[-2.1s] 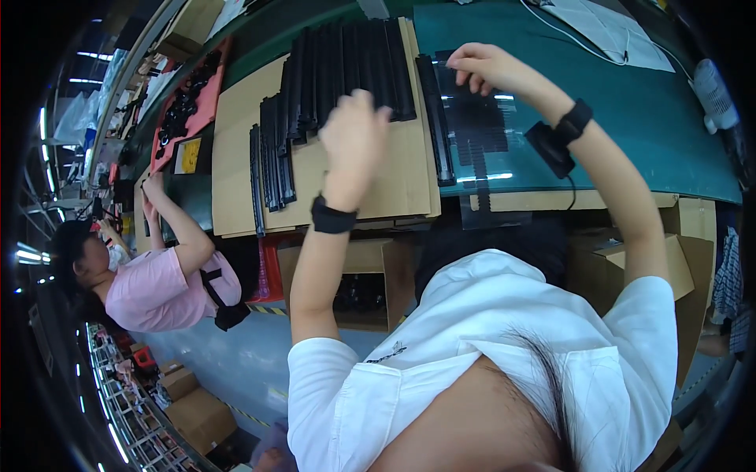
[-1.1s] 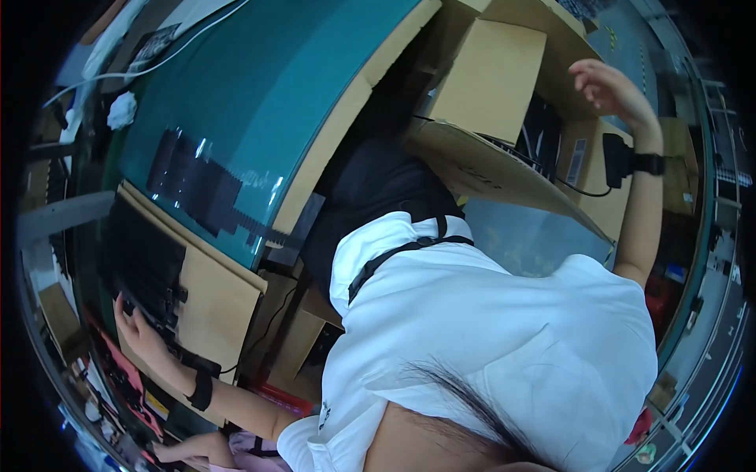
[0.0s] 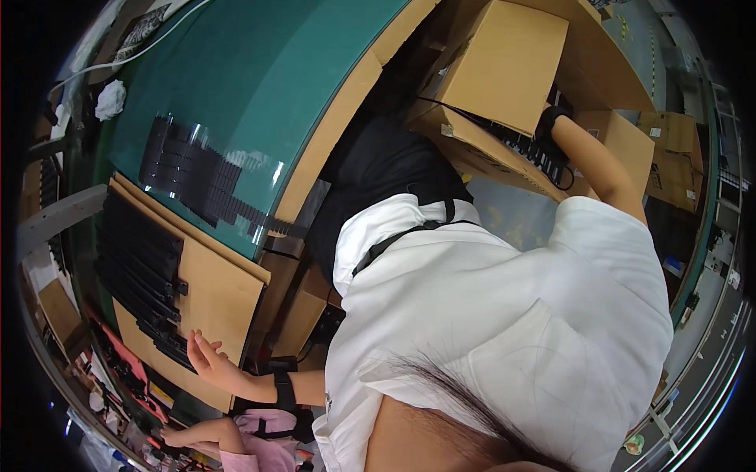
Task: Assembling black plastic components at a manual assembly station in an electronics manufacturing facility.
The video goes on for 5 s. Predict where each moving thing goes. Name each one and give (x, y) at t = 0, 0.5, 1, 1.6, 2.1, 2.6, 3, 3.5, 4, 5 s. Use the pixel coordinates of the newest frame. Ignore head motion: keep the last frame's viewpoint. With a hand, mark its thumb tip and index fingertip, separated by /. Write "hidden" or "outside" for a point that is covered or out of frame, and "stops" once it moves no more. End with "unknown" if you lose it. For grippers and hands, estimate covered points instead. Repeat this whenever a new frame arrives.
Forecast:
bunch of black plastic strips: hidden hidden hidden (571, 143) (594, 147) (599, 6) (261, 14) (280, 25) (259, 28) (206, 72)
left hand: (193, 336)/(189, 329) (193, 320)/(190, 311) (194, 320)/(192, 312) (196, 310)/(193, 302) (188, 303)/(186, 294) (191, 302)/(187, 289) (217, 279)/(212, 266) (230, 222)/(221, 212) (242, 77)/(225, 60) (196, 69)/(218, 72)
right hand: (517, 97)/(520, 77) (535, 99)/(548, 105) (536, 110)/(565, 109) (558, 133)/(572, 132) (587, 133)/(585, 136) outside (304, 4)/outside outside/(249, 15) outside/(242, 19) unknown

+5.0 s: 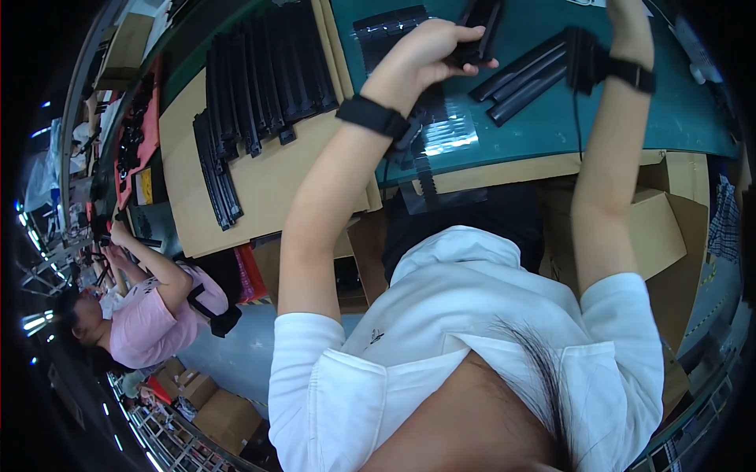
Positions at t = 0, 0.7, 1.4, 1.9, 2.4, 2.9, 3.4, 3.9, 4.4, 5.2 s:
bunch of black plastic strips: (478, 29) (450, 101) (447, 129) (441, 138) (451, 116) (455, 113) (458, 115) (447, 125) (439, 141) (496, 145)
left hand: (479, 20)/(482, 38) (475, 140)/(466, 115) (457, 128)/(456, 119) (443, 134)/(441, 130) (429, 129)/(401, 100) (442, 166)/(421, 113) (458, 152)/(439, 99) (459, 135)/(450, 118) (449, 131)/(451, 121) (468, 144)/(525, 157)

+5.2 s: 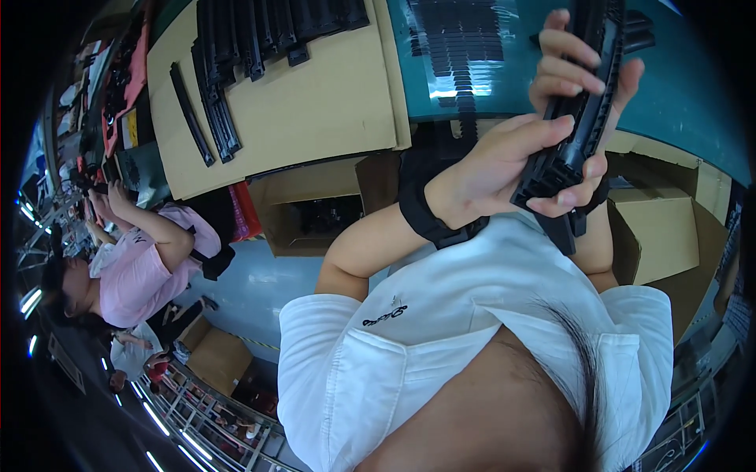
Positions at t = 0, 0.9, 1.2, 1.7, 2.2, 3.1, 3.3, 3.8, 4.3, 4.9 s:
bunch of black plastic strips: (579, 106) (560, 107) (562, 108) (572, 110) (579, 107) (584, 112) (585, 112) (580, 102) (580, 102) (585, 110)
small black adhesive pad: hidden hidden hidden (485, 82) (570, 90) (580, 90) (583, 90) hidden hidden hidden
left hand: (548, 95)/(604, 129) (438, 100)/(448, 98) (444, 97)/(450, 99) (469, 86)/(470, 85) (563, 102)/(556, 97) (554, 91)/(552, 88) (552, 89)/(549, 87) (539, 77)/(541, 76) (525, 67)/(530, 69) (458, 80)/(455, 80)
right hand: (615, 67)/(574, 24) (561, 28)/(548, 29) (561, 22)/(554, 28) (588, 10)/(581, 15) (611, 1)/(612, 21) (628, 4)/(624, 23) unknown

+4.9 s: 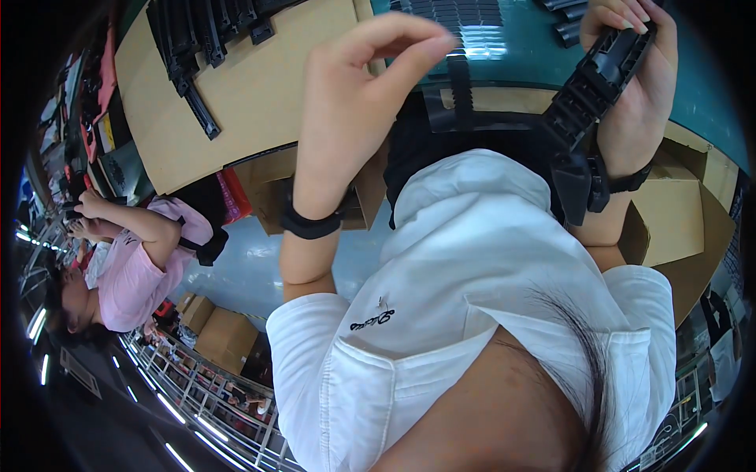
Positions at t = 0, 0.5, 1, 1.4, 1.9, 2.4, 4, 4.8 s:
bunch of black plastic strips: (598, 83) (593, 77) (588, 78) (587, 79) (604, 85) (624, 93) (629, 94) (635, 104)
small black adhesive pad: hidden hidden hidden (445, 69) (571, 68) (620, 86) (625, 82) hidden
left hand: (445, 45)/(441, 44) (417, 75)/(436, 71) (436, 81)/(440, 77) (431, 69)/(420, 65) (545, 54)/(546, 50) (598, 109)/(590, 92) (593, 108)/(578, 86) (589, 115)/(571, 89)

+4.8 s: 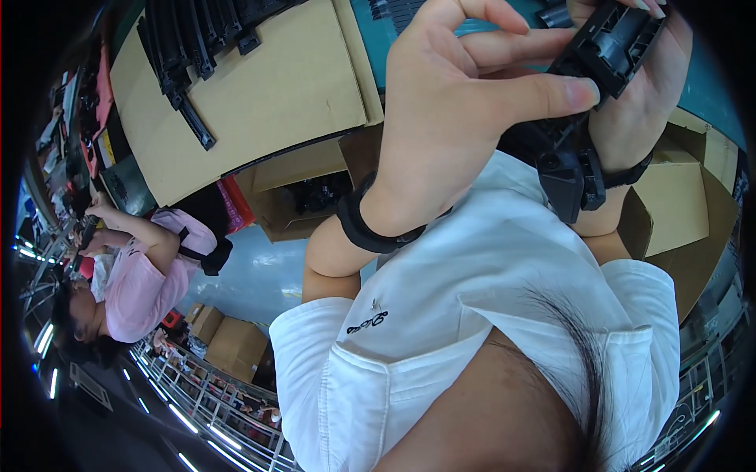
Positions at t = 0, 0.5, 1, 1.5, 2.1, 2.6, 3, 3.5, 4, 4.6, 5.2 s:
bunch of black plastic strips: (600, 65) (615, 88) (586, 72) (572, 54) (571, 51) (571, 50) (571, 56) (597, 54) (604, 61) (597, 52) (596, 52)
small black adhesive pad: hidden hidden hidden hidden hidden hidden (403, 23) (557, 48) (566, 68) (562, 60) hidden
left hand: (553, 82)/(532, 60) (556, 97)/(532, 71) (546, 84)/(520, 59) (418, 36)/(409, 30) (393, 33)/(397, 29) (402, 30)/(401, 23) (394, 31)/(389, 31) (548, 83)/(540, 69) (542, 93)/(521, 74) (553, 84)/(534, 73) (558, 87)/(514, 47)

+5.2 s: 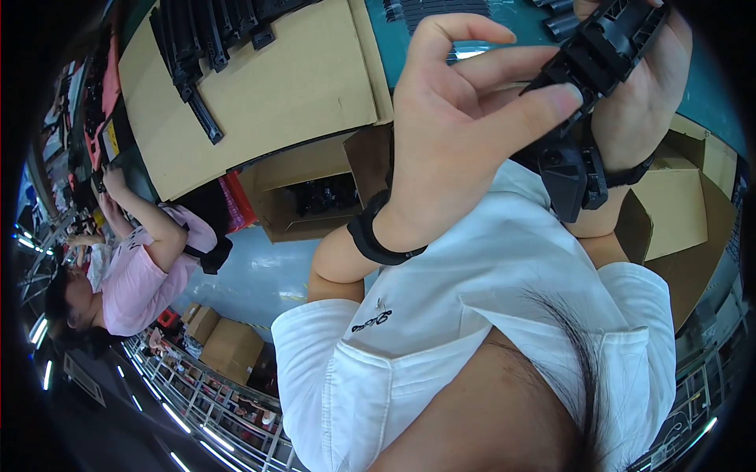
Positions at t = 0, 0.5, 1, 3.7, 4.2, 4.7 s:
bunch of black plastic strips: (600, 61) (593, 64) (592, 60) (623, 72) (627, 77) (628, 61)
small black adhesive pad: hidden hidden (428, 42) (589, 76) hidden hidden
left hand: (565, 92)/(526, 55) (465, 39)/(469, 46) (413, 48)/(416, 40) (556, 101)/(542, 73) (572, 112)/(554, 80) (553, 67)/(528, 34)

